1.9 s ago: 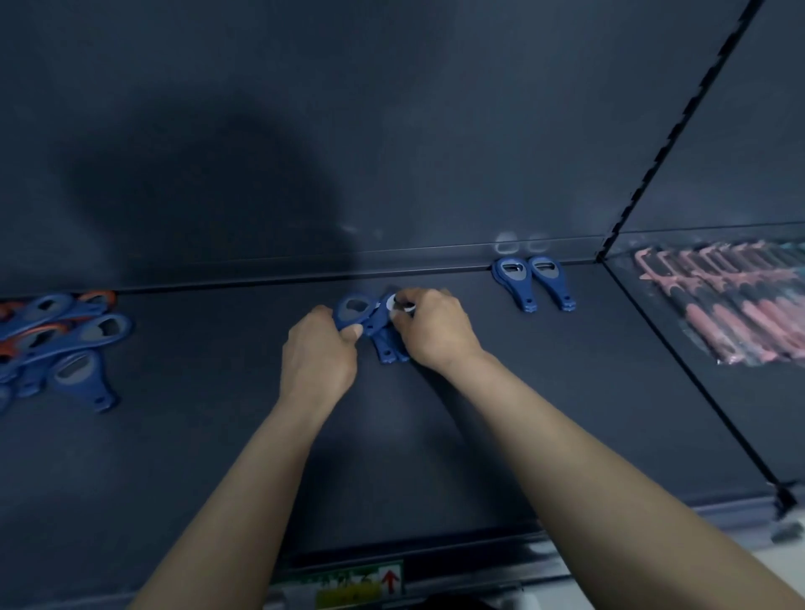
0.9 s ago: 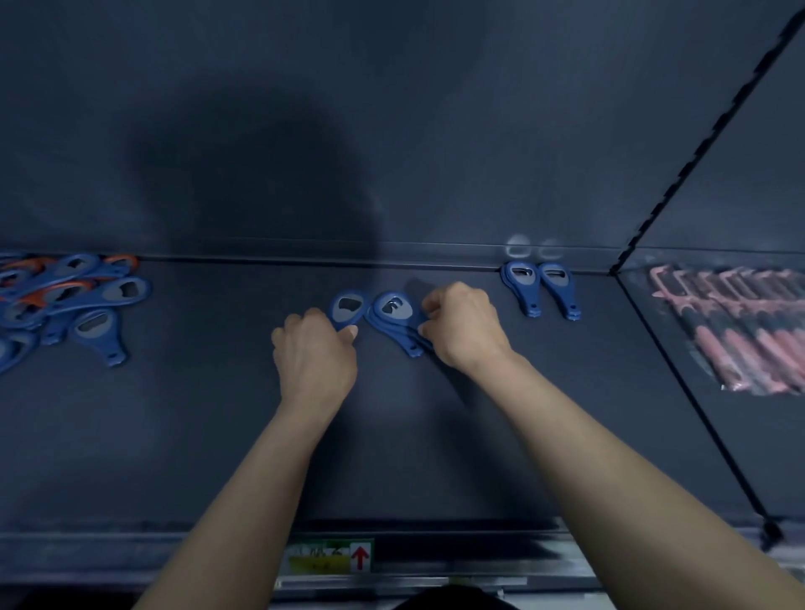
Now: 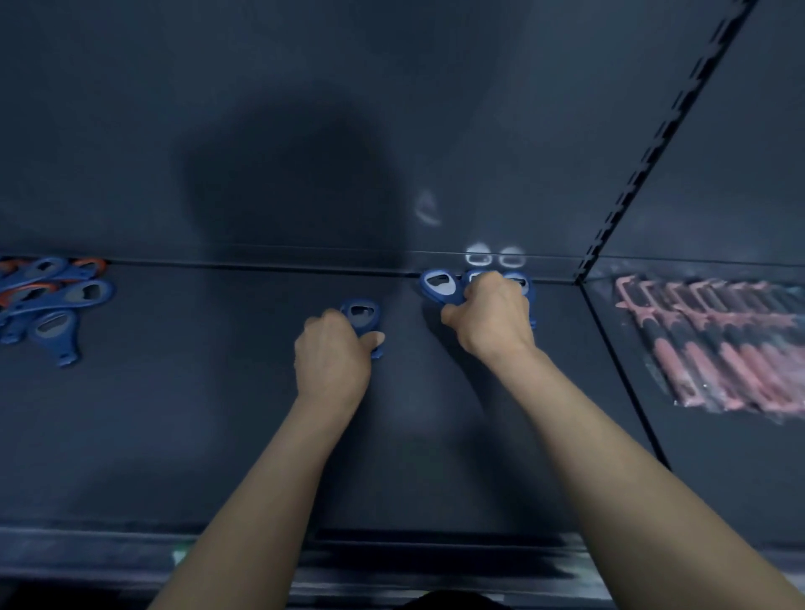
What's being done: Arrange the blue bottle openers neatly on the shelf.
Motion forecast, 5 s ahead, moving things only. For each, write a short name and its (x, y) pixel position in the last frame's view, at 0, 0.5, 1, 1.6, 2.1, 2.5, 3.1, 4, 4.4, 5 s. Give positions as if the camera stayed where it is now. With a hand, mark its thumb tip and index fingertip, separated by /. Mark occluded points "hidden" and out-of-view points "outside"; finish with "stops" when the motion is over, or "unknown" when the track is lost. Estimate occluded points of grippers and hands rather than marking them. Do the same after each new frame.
blue bottle opener: (360, 317) (417, 303) (442, 290) (438, 291) (430, 293) (430, 294) (436, 286) (442, 285) (446, 288) (426, 293)
blue bottle opener: (441, 287) (519, 284) (520, 284) (491, 276) (478, 285) (476, 285) (478, 293) stops
left hand: (379, 328)/(343, 335) (392, 319)/(393, 327) (421, 308)/(419, 315) (424, 306)/(412, 303) (429, 314)/(407, 302) (440, 323)/(414, 296) (447, 319)/(436, 292) (451, 317)/(440, 292) (441, 315)/(430, 284) (258, 324)/(258, 300)
right hand: (458, 313)/(475, 316) (532, 309)/(551, 315) (533, 307)/(550, 312) (500, 286)/(520, 300) (472, 296)/(500, 306) (481, 300)/(499, 307) (534, 294)/(529, 295) (521, 318)/(532, 303) (526, 301)/(531, 279) (335, 299)/(341, 275)

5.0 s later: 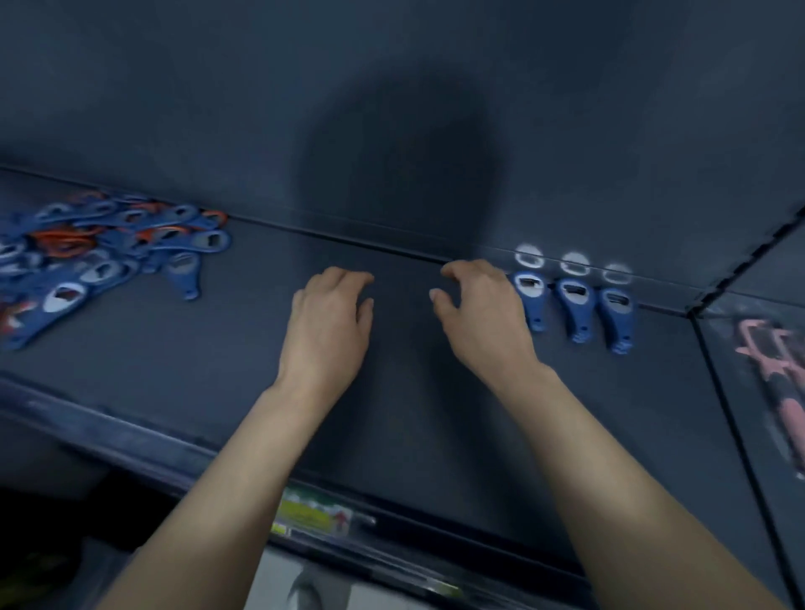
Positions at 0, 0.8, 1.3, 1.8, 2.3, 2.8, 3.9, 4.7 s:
small stack of blue bottle openers: hidden hidden hidden hidden hidden hidden (120, 208) (296, 299)
blue bottle opener: hidden hidden hidden hidden (160, 256) (172, 206) (179, 226) (350, 313)
left hand: (363, 296)/(364, 273) (67, 309)/(68, 286) (83, 295)/(76, 265) (63, 256)/(68, 248) (111, 275)/(109, 250) (73, 246)/(83, 207) (110, 223)/(113, 202) (278, 313)/(281, 286)
right hand: (436, 285)/(444, 264) (154, 276)/(175, 255) (158, 268)/(187, 223) (149, 258)/(184, 241) (176, 264)/(189, 263) (197, 229)/(199, 220) (177, 231)/(197, 222) (373, 321)/(370, 304)

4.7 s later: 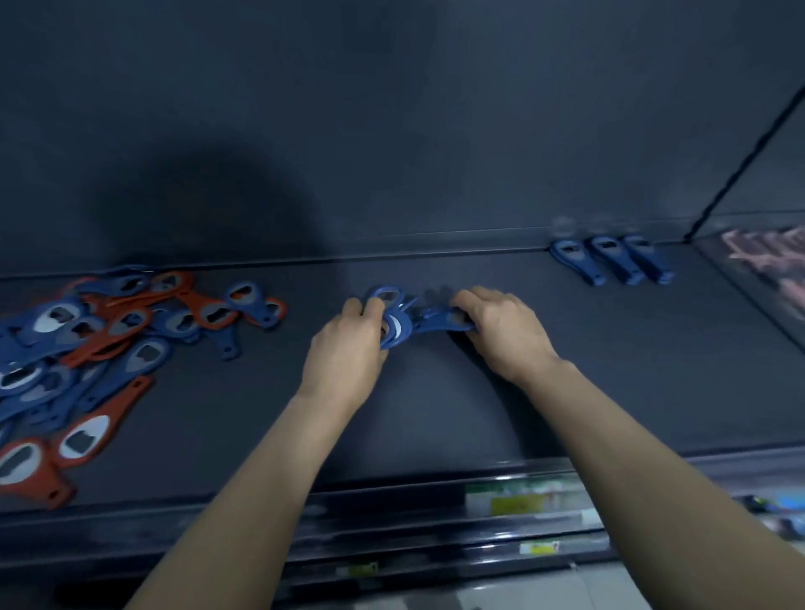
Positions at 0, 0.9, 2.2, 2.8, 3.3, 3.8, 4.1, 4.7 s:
small stack of blue bottle openers: (391, 321) (461, 315) (450, 299) (488, 280) (503, 285) (507, 289) (511, 289) (534, 278)
pair of blue bottle openers: hidden hidden (428, 346) (451, 343) (426, 314) (423, 333) stops
blue bottle opener: (440, 318) (508, 329) (491, 330) (542, 317) (542, 287) (551, 287) (554, 289) (574, 293)
left hand: (378, 339)/(372, 313) (464, 330)/(440, 298) (454, 305)/(431, 270) (493, 287)/(469, 271) (508, 295)/(484, 278) (523, 316)/(470, 266) (507, 310)/(478, 278) (505, 300)/(503, 291)
right hand: (468, 318)/(456, 305) (508, 366)/(499, 305) (494, 345)/(470, 312) (557, 305)/(517, 311) (557, 300)/(560, 282) (571, 306)/(573, 295) (576, 307)/(576, 300) (595, 311)/(601, 301)

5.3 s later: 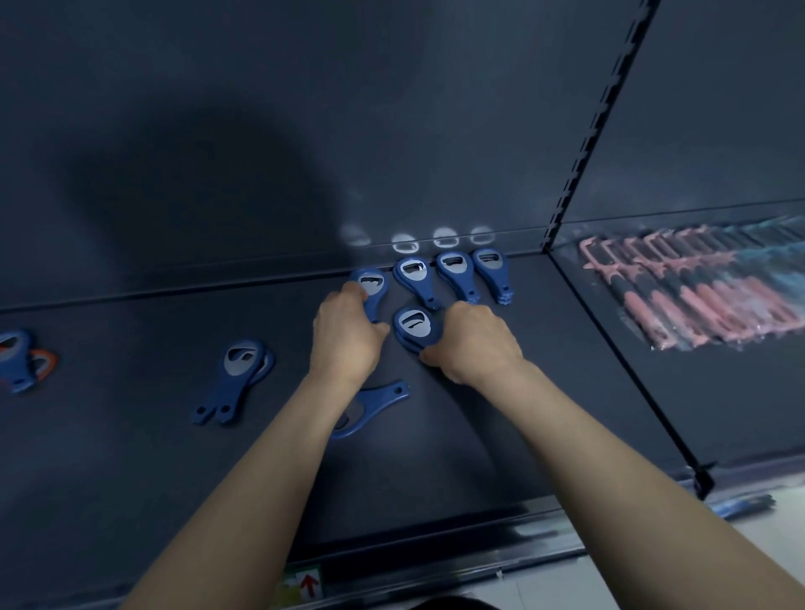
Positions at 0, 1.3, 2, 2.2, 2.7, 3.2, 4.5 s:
pair of blue bottle openers: (235, 377) (235, 377) (235, 377) (235, 377) (235, 377) (235, 377) (288, 365)
blue bottle opener: (415, 327) (417, 276) stops
blue bottle opener: (369, 407) (369, 407) (369, 407) (369, 407) (369, 407) (369, 407) (419, 331)
left hand: (383, 319)/(362, 297) (368, 336)/(361, 333) (385, 314)/(382, 276) (389, 314)/(394, 286) (382, 312)/(392, 296) (360, 308)/(364, 285) (276, 384)/(256, 357)
right hand: (430, 349)/(451, 341) (440, 288)/(445, 289) (420, 292)/(436, 293) (434, 298)/(439, 295) (419, 298)/(435, 299) (403, 303)/(416, 305) (402, 339)/(441, 332)

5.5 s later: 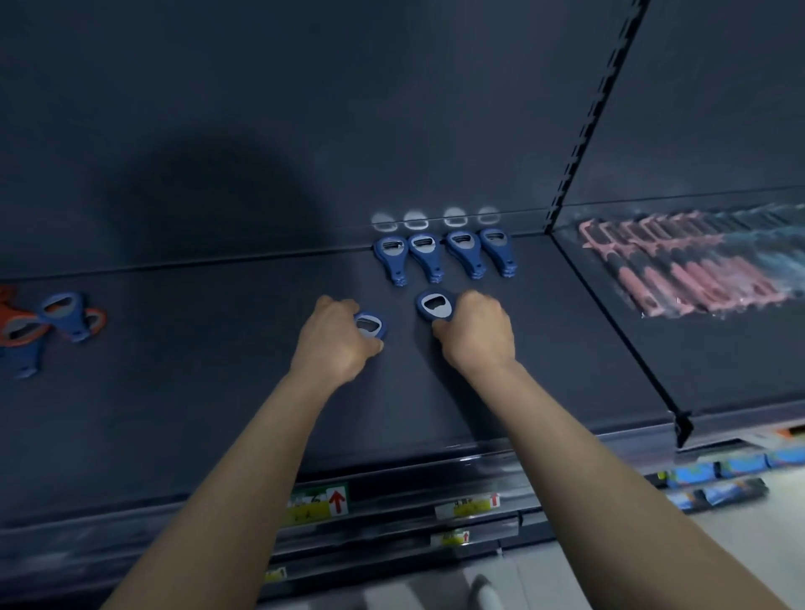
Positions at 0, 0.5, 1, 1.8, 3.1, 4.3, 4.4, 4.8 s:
pair of blue bottle openers: (367, 327) (469, 315) (483, 304) (490, 305) (490, 305) (490, 305) (490, 305) hidden
blue bottle opener: (426, 254) (426, 254) (426, 254) (426, 254) (425, 250) (408, 255) (408, 255) hidden
blue bottle opener: (435, 307) (518, 303) (529, 298) (519, 304) (516, 299) (516, 299) (516, 299) hidden
left hand: (378, 340)/(360, 329) (479, 316)/(455, 298) (495, 313)/(465, 285) (473, 302)/(457, 282) (397, 280)/(401, 261) (172, 331)/(179, 306) (106, 355)/(112, 328) outside
right hand: (445, 320)/(457, 320) (527, 314)/(544, 317) (533, 312)/(564, 320) (540, 290)/(543, 303) (449, 282)/(444, 271) (230, 310)/(238, 286) (169, 323)/(181, 297) outside/(24, 322)

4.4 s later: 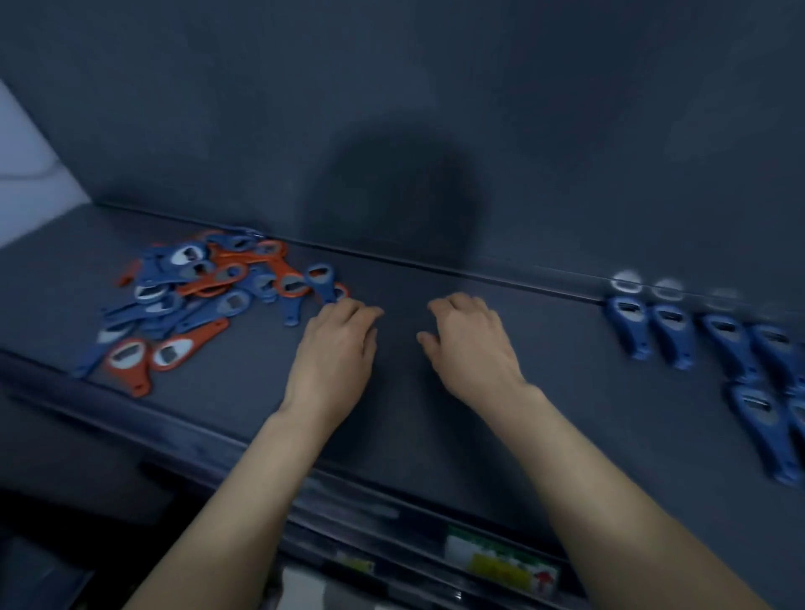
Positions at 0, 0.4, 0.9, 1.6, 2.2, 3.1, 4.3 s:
bunch of blue bottle openers: hidden hidden hidden (150, 257) (172, 271) (118, 285) (175, 266)
bunch of blue bottle openers: hidden (251, 283) (253, 277) (254, 278) (213, 236) (171, 262) (250, 248)
left hand: (365, 335)/(375, 313) (212, 317)/(219, 301) (229, 300)/(221, 291) (169, 264)/(148, 254) (170, 288)/(166, 242) (126, 302)/(101, 287) (184, 284)/(167, 277)
right hand: (420, 325)/(429, 302) (283, 307)/(307, 283) (259, 290)/(268, 272) (242, 292)/(274, 269) (209, 254)/(231, 224) (175, 271)/(183, 245) (270, 251)/(265, 245)

